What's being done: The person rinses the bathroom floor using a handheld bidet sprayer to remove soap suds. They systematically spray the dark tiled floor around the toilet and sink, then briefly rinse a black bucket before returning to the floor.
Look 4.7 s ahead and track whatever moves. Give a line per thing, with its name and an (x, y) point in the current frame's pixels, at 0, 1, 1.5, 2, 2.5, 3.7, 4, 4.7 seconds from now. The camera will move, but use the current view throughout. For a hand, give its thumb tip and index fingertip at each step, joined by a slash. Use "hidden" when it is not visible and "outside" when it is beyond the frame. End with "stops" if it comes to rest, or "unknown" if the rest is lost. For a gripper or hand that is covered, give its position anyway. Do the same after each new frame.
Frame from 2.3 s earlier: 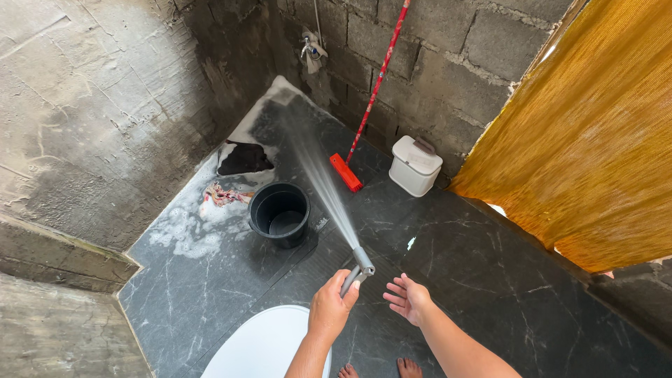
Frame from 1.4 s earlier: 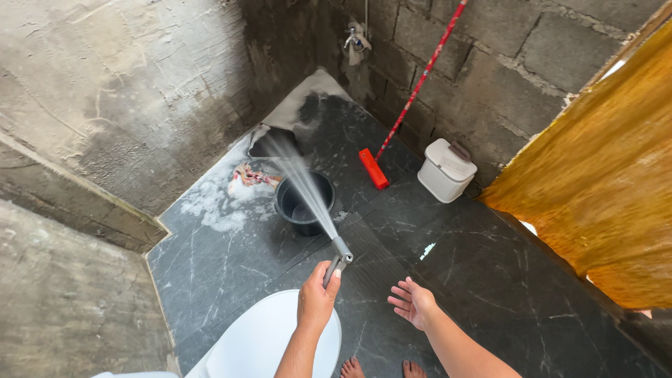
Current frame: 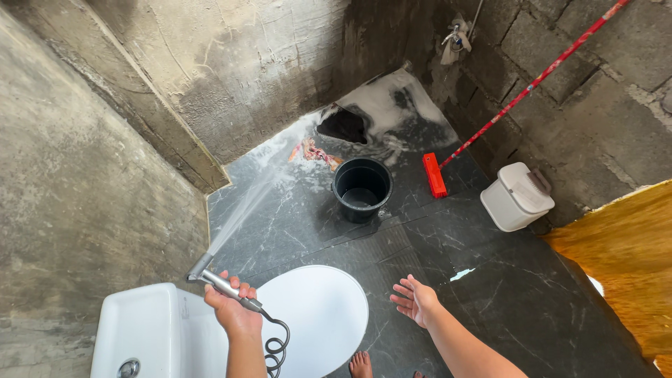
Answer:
silver handheld bidet sprayer: (218, 282) (232, 269) (222, 279) (209, 285) (227, 278) (385, 252) (345, 240) (324, 248)
left hand: (208, 287)/(224, 276) (223, 273)/(241, 264) (218, 279)/(232, 273) (204, 287)/(219, 277) (222, 279)/(237, 271) (385, 254)/(384, 265) (346, 239)/(352, 250) (324, 249)/(336, 253)
right hand: (410, 276)/(401, 281) (414, 276)/(404, 280) (414, 276)/(404, 280) (412, 275)/(402, 280) (407, 275)/(397, 279) (414, 250)/(400, 253) (411, 227)/(400, 234) (330, 212)/(328, 216)

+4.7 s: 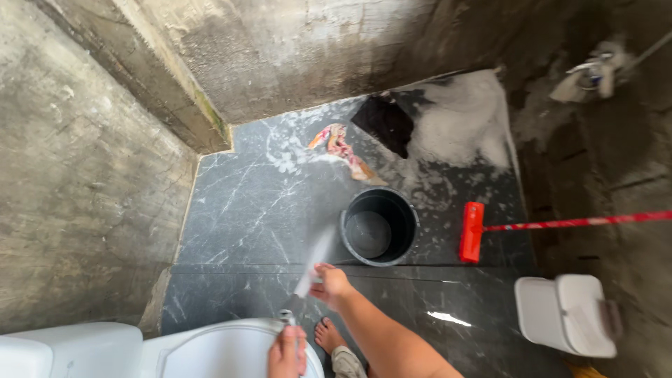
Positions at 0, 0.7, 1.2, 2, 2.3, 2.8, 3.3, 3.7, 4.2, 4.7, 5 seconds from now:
silver handheld bidet sprayer: (289, 323) (293, 272) (290, 260) (246, 276) (243, 274) (283, 254) (295, 268) (376, 296) (350, 283) (333, 314) (282, 363)
black plastic bucket: (378, 227) (380, 230) (369, 209) (195, 232) (191, 223) stops
left hand: (287, 329)/(302, 335) (288, 275)/(305, 282) (291, 264)/(300, 272) (252, 276)/(257, 283) (249, 276)/(259, 283) (281, 258)/(296, 266) (312, 262)/(318, 270) (386, 295)/(389, 292) (359, 292)/(360, 285) (335, 320)/(335, 314) (285, 373)/(282, 362)
right hand: (319, 267)/(315, 266) (381, 264)/(386, 271) (383, 246)/(383, 251) (240, 237)/(245, 240) (246, 238)/(244, 242) (337, 235)/(332, 240) (410, 257)/(402, 257) (405, 269)/(395, 266) (402, 272)/(393, 270) (359, 290)/(351, 289) (306, 357)/(292, 368)

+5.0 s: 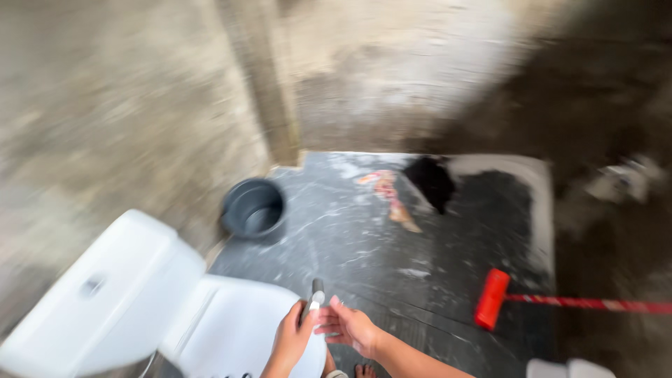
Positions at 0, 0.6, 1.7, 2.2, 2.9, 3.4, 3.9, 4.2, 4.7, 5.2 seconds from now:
silver handheld bidet sprayer: (314, 302) outside outside outside outside outside hidden hidden hidden hidden
purple bottle with pale pink cap: hidden outside outside outside outside outside (183, 317) (332, 248) (422, 157) (415, 61)
left hand: (313, 312)/(311, 308) outside outside outside outside outside (203, 305)/(198, 285) (341, 238)/(332, 218) (429, 150)/(423, 136) (416, 61)/(410, 49)
right hand: (333, 301)/(317, 313) outside outside outside outside outside (241, 287)/(238, 274) (362, 245)/(362, 230) (417, 168)/(426, 143) (408, 75)/(416, 58)

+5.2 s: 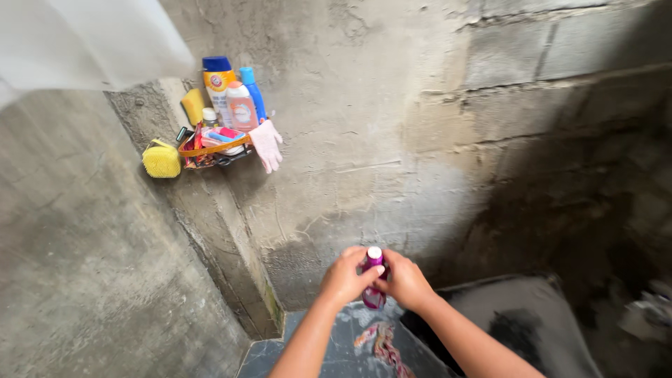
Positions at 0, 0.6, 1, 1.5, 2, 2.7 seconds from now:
purple bottle with pale pink cap: (374, 279) (301, 160) (215, 99) (204, 86) (200, 118) (204, 109)
left hand: (376, 268)/(367, 251) (223, 173)/(229, 181) (205, 176)/(210, 182) (206, 149)/(191, 145) (181, 140)/(170, 143) (276, 125)/(273, 118)
right hand: (371, 283)/(376, 260) (299, 168)/(298, 148) (208, 107)/(214, 88) (196, 94)/(202, 73) (193, 126)/(196, 105) (282, 142)/(286, 138)

